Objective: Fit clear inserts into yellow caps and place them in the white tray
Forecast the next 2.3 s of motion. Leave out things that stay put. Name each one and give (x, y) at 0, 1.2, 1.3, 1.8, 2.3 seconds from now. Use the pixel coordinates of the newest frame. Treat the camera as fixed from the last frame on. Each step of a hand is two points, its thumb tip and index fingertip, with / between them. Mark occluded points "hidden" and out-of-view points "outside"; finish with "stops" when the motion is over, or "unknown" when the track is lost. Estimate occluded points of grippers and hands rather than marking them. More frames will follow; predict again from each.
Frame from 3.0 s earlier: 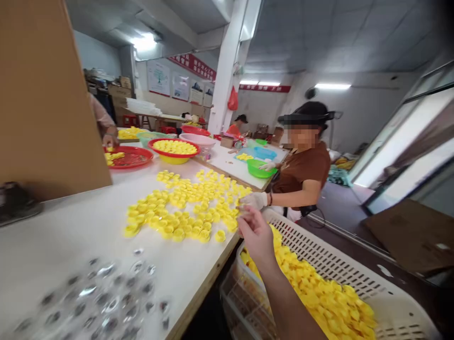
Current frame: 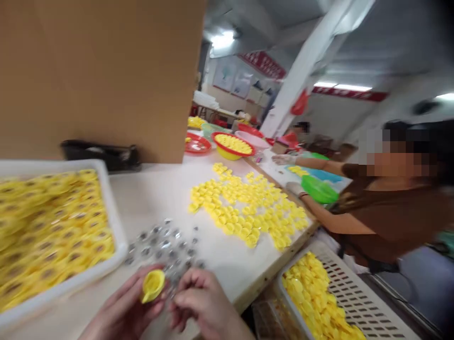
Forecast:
yellow plastic cap: (153, 283) (154, 289) (153, 291) (151, 303) (158, 288)
clear printed insert: hidden (162, 281) (161, 283) (157, 297) (163, 285)
left hand: (153, 284)/(158, 272) (155, 274)/(161, 274) (155, 275)/(162, 276) (158, 280)/(162, 289) (158, 282)/(168, 273)
right hand: (174, 298)/(181, 296) (165, 284)/(164, 272) (165, 286)/(162, 275) (163, 301)/(146, 291) (167, 292)/(154, 283)

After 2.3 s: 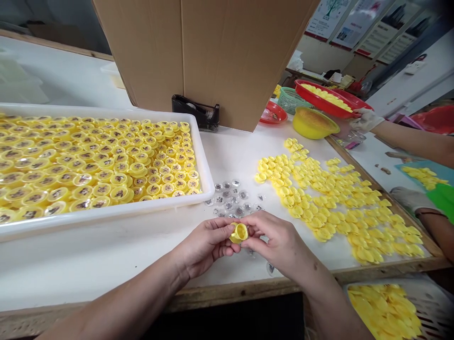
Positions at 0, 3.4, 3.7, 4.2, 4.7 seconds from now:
yellow plastic cap: (260, 178) (260, 178) (260, 178) (239, 215) (228, 212)
left hand: (239, 228)/(245, 225) (177, 132)/(179, 127) (193, 130)/(195, 121) (242, 204)/(246, 207) (232, 204)/(230, 203)
right hand: (245, 239)/(236, 227) (272, 205)/(270, 203) (266, 179)/(264, 172) (249, 218)/(244, 211) (233, 182)/(234, 180)

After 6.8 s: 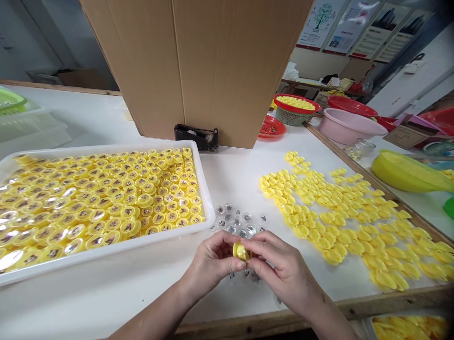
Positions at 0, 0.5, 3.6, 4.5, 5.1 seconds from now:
left hand: (247, 267)/(242, 247) (245, 265)/(243, 241) (190, 159)/(188, 155) (188, 157)/(191, 156) (238, 278)/(246, 276)

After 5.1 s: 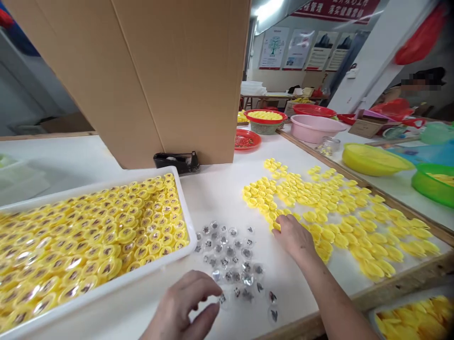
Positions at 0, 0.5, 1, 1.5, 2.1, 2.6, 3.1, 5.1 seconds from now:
yellow plastic cap: (277, 227) (227, 272) (217, 263) (219, 267) (218, 273) (218, 278) (216, 283) (152, 194)
clear printed insert: hidden hidden (248, 228) (223, 264) (222, 271) (221, 277) (217, 281) hidden
left hand: (215, 301)/(223, 297) (223, 262)/(229, 257) (211, 256)/(218, 251) (216, 263)/(221, 256) (216, 266)/(222, 266) (213, 261)/(225, 277) (211, 264)/(222, 281) (156, 193)/(154, 192)
right hand: (278, 228)/(276, 225) (235, 270)/(238, 261) (249, 230)/(245, 229) (229, 262)/(221, 261) (229, 277)/(213, 267) (229, 284)/(210, 276) (224, 282)/(209, 280) unknown

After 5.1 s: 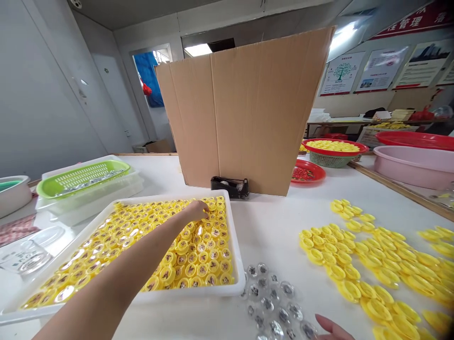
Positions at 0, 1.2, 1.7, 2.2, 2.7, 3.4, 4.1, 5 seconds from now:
yellow plastic cap: hidden hidden hidden hidden (336, 272) (268, 337) (269, 334) (267, 331)
left hand: (209, 213)/(207, 211) (208, 215)/(209, 210) (202, 214)/(208, 206) outside outside (265, 322)/(274, 326) (264, 321)/(272, 316) (264, 318)/(271, 315)

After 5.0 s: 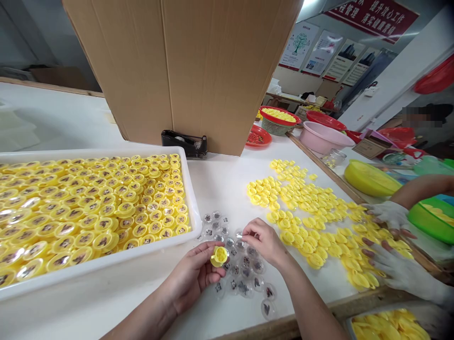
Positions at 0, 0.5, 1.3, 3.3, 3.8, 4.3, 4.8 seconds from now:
yellow plastic cap: (219, 256) (221, 255) (221, 261) (221, 265) (122, 214) hidden hidden
clear printed insert: (240, 233) (230, 244) (224, 259) (222, 263) hidden hidden hidden
left hand: (218, 248)/(223, 245) (217, 247)/(224, 244) (220, 250)/(226, 250) (225, 277)/(225, 273) (127, 224)/(131, 216) (122, 223)/(132, 222) (220, 249)/(222, 248)
right hand: (244, 238)/(244, 239) (236, 247)/(232, 244) (229, 266)/(218, 257) unknown

